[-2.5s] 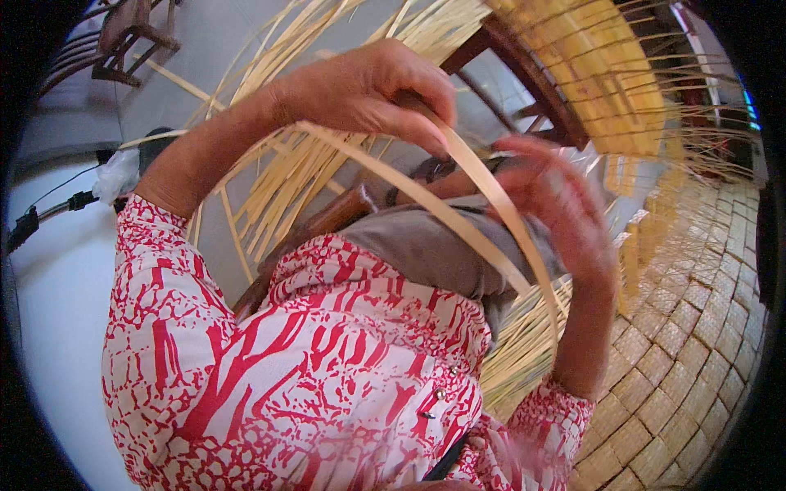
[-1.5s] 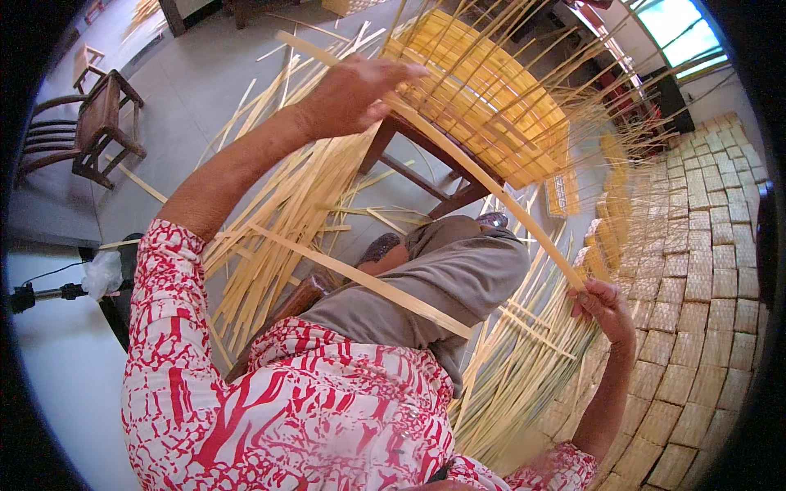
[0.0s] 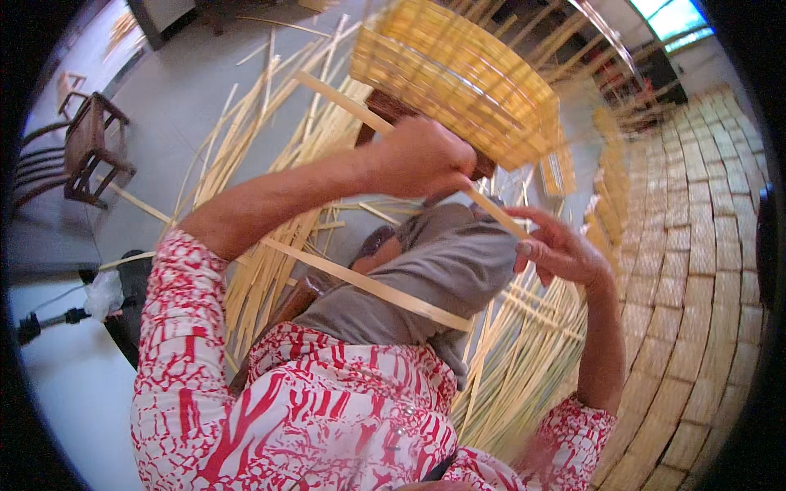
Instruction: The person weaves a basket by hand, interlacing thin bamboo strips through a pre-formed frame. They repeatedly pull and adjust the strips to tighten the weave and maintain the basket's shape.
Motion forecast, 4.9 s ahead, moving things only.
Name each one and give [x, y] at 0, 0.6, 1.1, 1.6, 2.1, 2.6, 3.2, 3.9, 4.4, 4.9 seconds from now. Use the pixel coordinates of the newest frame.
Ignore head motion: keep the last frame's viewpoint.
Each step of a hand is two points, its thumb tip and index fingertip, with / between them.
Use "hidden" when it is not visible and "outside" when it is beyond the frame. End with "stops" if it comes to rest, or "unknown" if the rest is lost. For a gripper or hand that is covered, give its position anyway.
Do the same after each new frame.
partly woven bamboo basket: [457, 83] [457, 83] [457, 83] [460, 70] [459, 70] [469, 73] [476, 75] [485, 83] [491, 99] [479, 82]
flat bamboo weaving strip: [424, 153] [420, 141] [469, 172] [470, 111] [476, 123] [475, 129] [474, 129] [482, 139] [488, 145] [483, 130]
left hand: [463, 186]/[450, 171] [494, 208]/[484, 191] outside [388, 23]/[385, 20] [394, 28]/[392, 27] [393, 23]/[392, 25] [474, 10]/outside [560, 80]/[545, 42] [581, 112]/[570, 90] [554, 100]/[558, 101]
right hand: [522, 245]/[509, 215] [524, 242]/[514, 236] [545, 225]/[543, 224] [482, 119]/[478, 114] [470, 114]/[467, 112] [467, 114]/[464, 112] [454, 109]/[454, 109] [446, 109]/[445, 105] [444, 103]/[444, 101] [494, 149]/[487, 139]

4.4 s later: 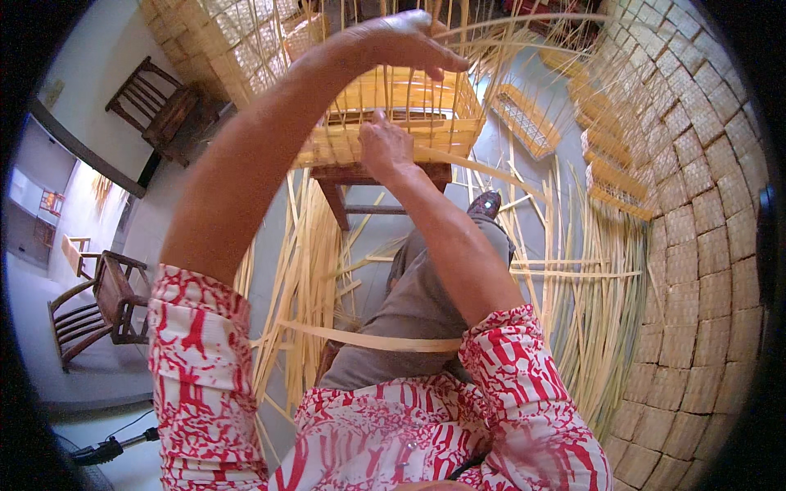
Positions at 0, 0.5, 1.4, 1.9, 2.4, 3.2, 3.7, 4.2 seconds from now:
partly woven bamboo basket: [391, 117] [368, 111] [329, 114] [354, 119] [355, 114] [361, 110] [351, 115] [350, 114]
flat bamboo weaving strip: [424, 153] [401, 147] [368, 100] [398, 104] [390, 101] [400, 103] [400, 102] [407, 112]
left hand: [462, 73]/[449, 58] [436, 80]/[443, 77] [406, 129]/[418, 119] [321, 7]/outside [344, 115]/[342, 107] [346, 116]/[344, 111] [352, 118]/[354, 111] [352, 110]/[345, 105]
right hand: [364, 142]/[365, 140] [419, 157]/[410, 153] [478, 106]/[470, 99] [454, 106]/[460, 108] [462, 96]/[460, 92] [465, 83]/[464, 80] [475, 98]/[475, 96] [481, 112]/[470, 102]

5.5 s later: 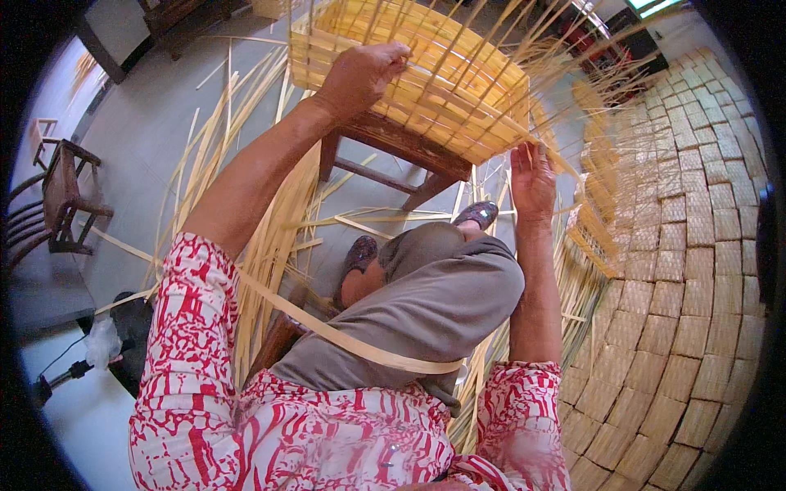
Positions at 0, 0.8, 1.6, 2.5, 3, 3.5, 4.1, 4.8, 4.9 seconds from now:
partly woven bamboo basket: [418, 80] [418, 71] [415, 63] [423, 71] [413, 61] [414, 58] [420, 67] [432, 77] [430, 76]
flat bamboo weaving strip: [473, 104] [473, 106] [468, 107] [474, 114] [479, 117] [476, 122] stops
left hand: [403, 66]/[406, 51] [361, 62]/[369, 44] [376, 73]/[383, 55] [423, 46]/[420, 39] [437, 51]/[433, 44] [461, 112]/[469, 102] [472, 106]/[470, 103] [460, 109]/[460, 104] [452, 109]/[453, 103]
right hand: [541, 148]/[537, 142] [538, 148]/[537, 147] [517, 148]/[516, 143] [514, 145]/[513, 142] [515, 147]/[514, 143] [491, 135]/[487, 128] [483, 132]/[480, 123] [480, 127]/[477, 118] [476, 127]/[469, 121]

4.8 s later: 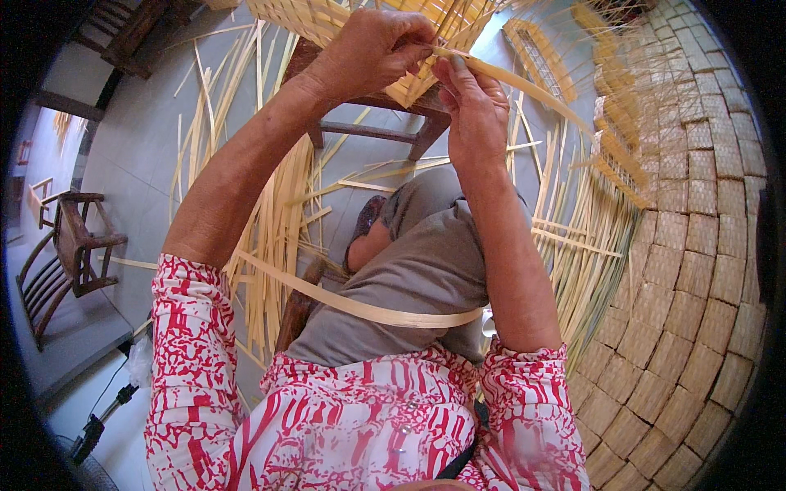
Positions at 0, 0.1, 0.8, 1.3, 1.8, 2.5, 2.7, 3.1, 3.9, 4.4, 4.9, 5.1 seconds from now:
partly woven bamboo basket: [387, 18] [385, 18] [358, 13] [365, 23] [371, 16] [353, 13] [352, 5] outside outside outside outside outside
flat bamboo weaving strip: [457, 58] [455, 57] [399, 63] [396, 79] [405, 74] [408, 53] [400, 40] [447, 46] [492, 136] [506, 71] [520, 25] [519, 17]
left hand: [428, 45]/[427, 40] [420, 47]/[420, 41] [379, 64]/[374, 57] [377, 80]/[375, 72] [380, 79]/[388, 55] [336, 69]/[318, 72] [343, 62]/[327, 63] [354, 53]/[335, 50] [358, 52]/[340, 47] stops
right hand: [456, 60]/[451, 52] [451, 61]/[443, 56] [402, 66]/[423, 74] [393, 80]/[429, 70] [391, 81]/[415, 65] [427, 57]/[415, 59] [440, 49]/[431, 41] outside outside outside [528, 37]/[507, 31] [536, 26]/[506, 28]

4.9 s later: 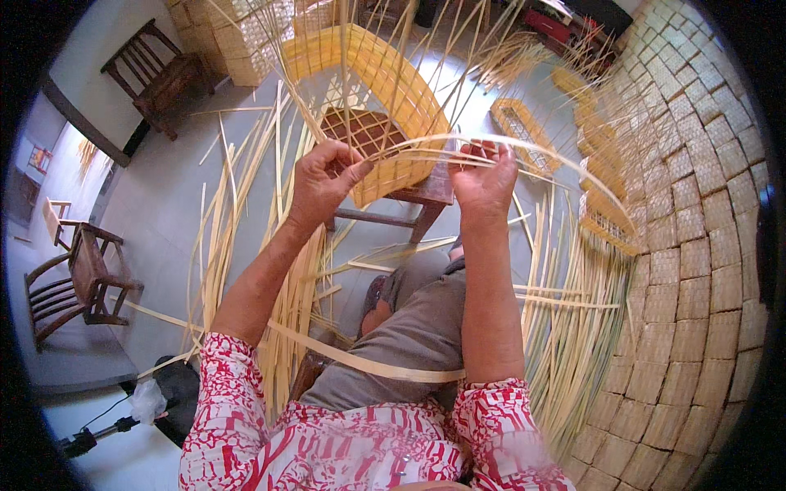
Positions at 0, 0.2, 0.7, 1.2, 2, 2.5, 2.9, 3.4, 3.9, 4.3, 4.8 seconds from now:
partly woven bamboo basket: [365, 110] [372, 117] [373, 127] [352, 124] [362, 132] [361, 133] [359, 126] [349, 132] [340, 124] [348, 141] [347, 160]
flat bamboo weaving strip: [497, 140] [496, 135] [456, 150] [426, 167] [416, 170] [421, 174] [438, 170] [429, 175] [435, 196] [420, 175] [418, 166]
left hand: [369, 166]/[358, 166] [367, 171]/[359, 167] [333, 173]/[321, 167] [307, 164]/[303, 158] [301, 138]/[295, 121] [357, 179]/[347, 150] [373, 177]/[375, 168] [370, 172]/[361, 171] [355, 186]/[350, 182] [351, 198]/[353, 189] [348, 193]/[356, 172]
right hand: [506, 143]/[488, 141] [511, 138]/[486, 143] [477, 170]/[456, 157] [437, 168]/[435, 166] [434, 175]/[428, 170] [419, 177]/[412, 172] [405, 172]/[399, 164] [387, 188]/[388, 196] [376, 188]/[399, 190] [360, 189]/[385, 179] [359, 187]/[374, 174]

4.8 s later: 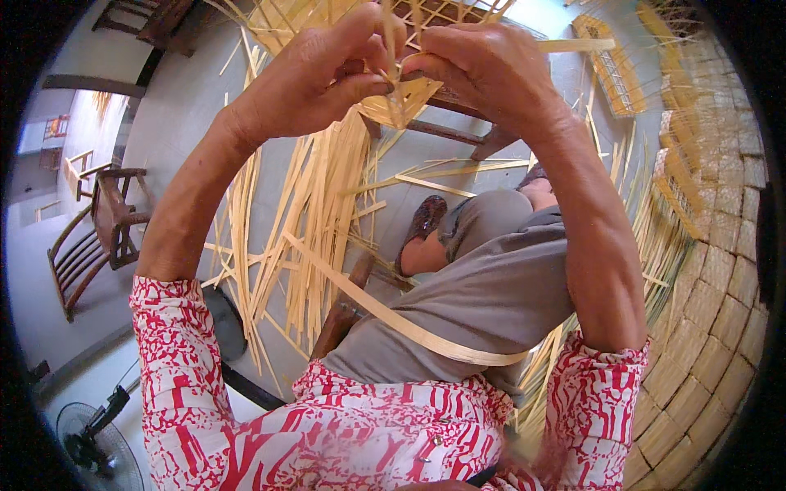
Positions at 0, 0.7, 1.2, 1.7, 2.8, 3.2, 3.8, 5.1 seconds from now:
partly woven bamboo basket: [387, 31] outside outside outside outside [413, 18] outside outside
flat bamboo weaving strip: [504, 49] [522, 32] [512, 78] [479, 39] [551, 4] [454, 59] [467, 41] [521, 64]
left hand: [388, 79]/[402, 46] [371, 62]/[363, 56] [384, 69]/[368, 55] [393, 69]/[380, 54] [401, 74]/[375, 68] [311, 77]/[305, 75] [281, 56]/[254, 40] [414, 48]/[421, 30]
right hand: [406, 71]/[431, 56] [438, 46]/[446, 41] [511, 29]/[493, 30] [461, 21]/[449, 53] [579, 43]/[552, 20] [507, 63]/[492, 63] [515, 41]/[504, 39] [537, 57]/[532, 47]

